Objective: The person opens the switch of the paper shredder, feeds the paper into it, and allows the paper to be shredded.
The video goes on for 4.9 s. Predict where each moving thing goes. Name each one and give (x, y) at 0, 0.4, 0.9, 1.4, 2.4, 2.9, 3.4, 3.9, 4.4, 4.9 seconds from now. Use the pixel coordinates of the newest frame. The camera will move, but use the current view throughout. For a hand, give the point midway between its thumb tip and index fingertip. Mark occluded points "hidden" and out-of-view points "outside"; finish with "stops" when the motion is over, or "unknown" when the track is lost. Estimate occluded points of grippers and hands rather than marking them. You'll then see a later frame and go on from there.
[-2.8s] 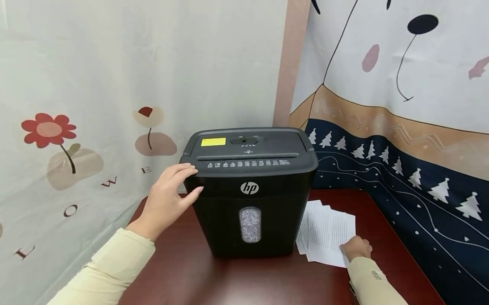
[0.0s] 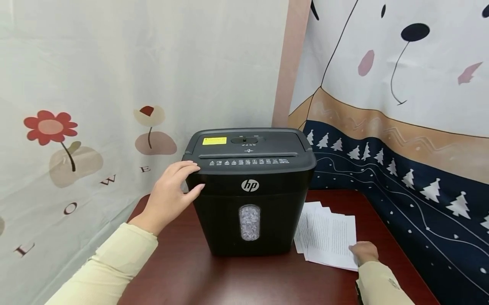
printed white paper sheet: (332, 240) (332, 238) (335, 229) (336, 216) (355, 192) (365, 178) (363, 159) (333, 146) (301, 141) (277, 136)
left hand: (192, 178) (192, 178) (192, 178) (192, 178) (192, 176) (194, 172) (204, 160) (225, 153) (232, 146) (232, 142)
right hand: (349, 250) (349, 249) (351, 235) (354, 223) (375, 203) (387, 188) (392, 171) (363, 156) (331, 149) (308, 143)

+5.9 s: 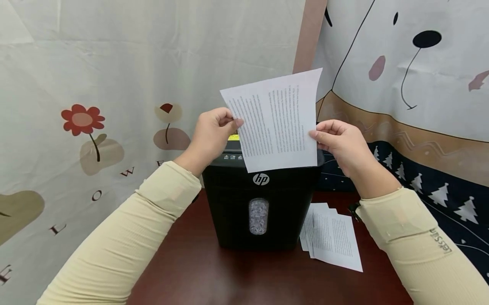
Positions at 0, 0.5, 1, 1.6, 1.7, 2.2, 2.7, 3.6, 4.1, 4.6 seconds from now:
printed white paper sheet: (275, 124) (270, 114) (264, 113) (260, 113) (260, 113) (259, 117) (258, 123) (258, 134) (258, 140) (258, 146)
left hand: (235, 124) (231, 110) (227, 107) (225, 111) (225, 112) (226, 118) (225, 124) (226, 131) (225, 136) (224, 142)
right hand: (305, 132) (297, 126) (290, 125) (285, 127) (285, 128) (284, 132) (282, 138) (281, 141) stops

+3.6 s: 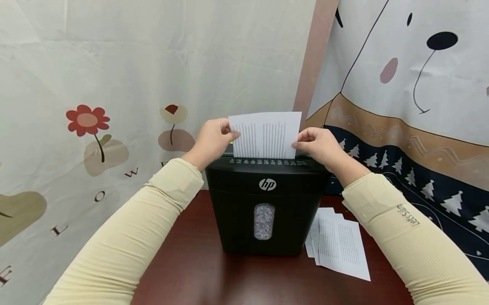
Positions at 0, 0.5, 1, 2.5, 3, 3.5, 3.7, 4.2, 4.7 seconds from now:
printed white paper sheet: (264, 137) (265, 144) (264, 150) hidden hidden hidden hidden hidden hidden
left hand: (232, 134) (231, 140) (229, 145) (226, 151) (220, 160) (218, 170) stops
right hand: (288, 145) (288, 145) (286, 147) (297, 145) (315, 142) (335, 146) (340, 150) (353, 164) (359, 185)

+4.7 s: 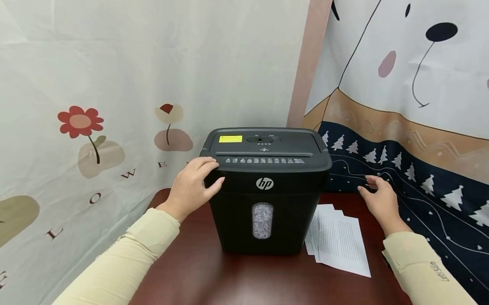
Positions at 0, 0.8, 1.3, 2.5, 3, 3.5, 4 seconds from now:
printed white paper sheet: (342, 243) (342, 243) (342, 243) (341, 239) (345, 239) (348, 240) (352, 233)
right hand: (358, 182) (364, 221) (362, 240) (358, 249) (358, 251) (359, 249) (367, 241)

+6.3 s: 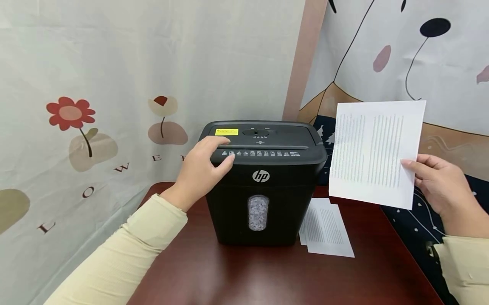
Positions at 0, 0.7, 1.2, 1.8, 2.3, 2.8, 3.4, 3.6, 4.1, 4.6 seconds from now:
printed white paper sheet: (375, 152) (353, 127) (324, 117) (290, 109) (271, 109) (267, 101) (263, 106) (263, 108) (263, 111) (262, 113)
left hand: (224, 149) (239, 140) (246, 130) (243, 118) (232, 113) (227, 106) (225, 108) (225, 109) (225, 116) (224, 119)
right hand: (396, 160) (377, 136) (349, 128) (311, 118) (292, 119) (287, 115) (282, 118) (282, 120) (281, 124) (279, 127)

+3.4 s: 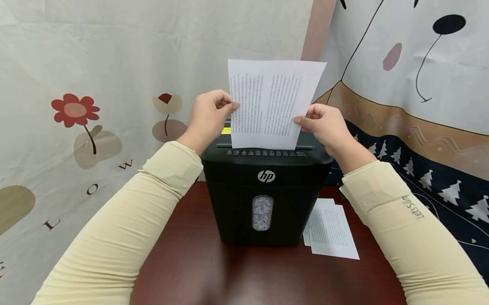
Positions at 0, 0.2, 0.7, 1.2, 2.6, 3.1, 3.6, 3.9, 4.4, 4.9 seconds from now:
printed white paper sheet: (270, 105) (270, 108) (269, 111) (269, 112) (264, 115) (262, 123) (262, 132) (262, 136) (261, 142) (263, 148)
left hand: (231, 107) (231, 108) (231, 115) (230, 119) (226, 125) (224, 127) (224, 130) (226, 130) (226, 137) (225, 139)
right hand: (289, 117) (289, 119) (288, 123) (286, 127) (283, 130) (284, 132) (286, 133) (286, 134) (285, 138) (286, 139)

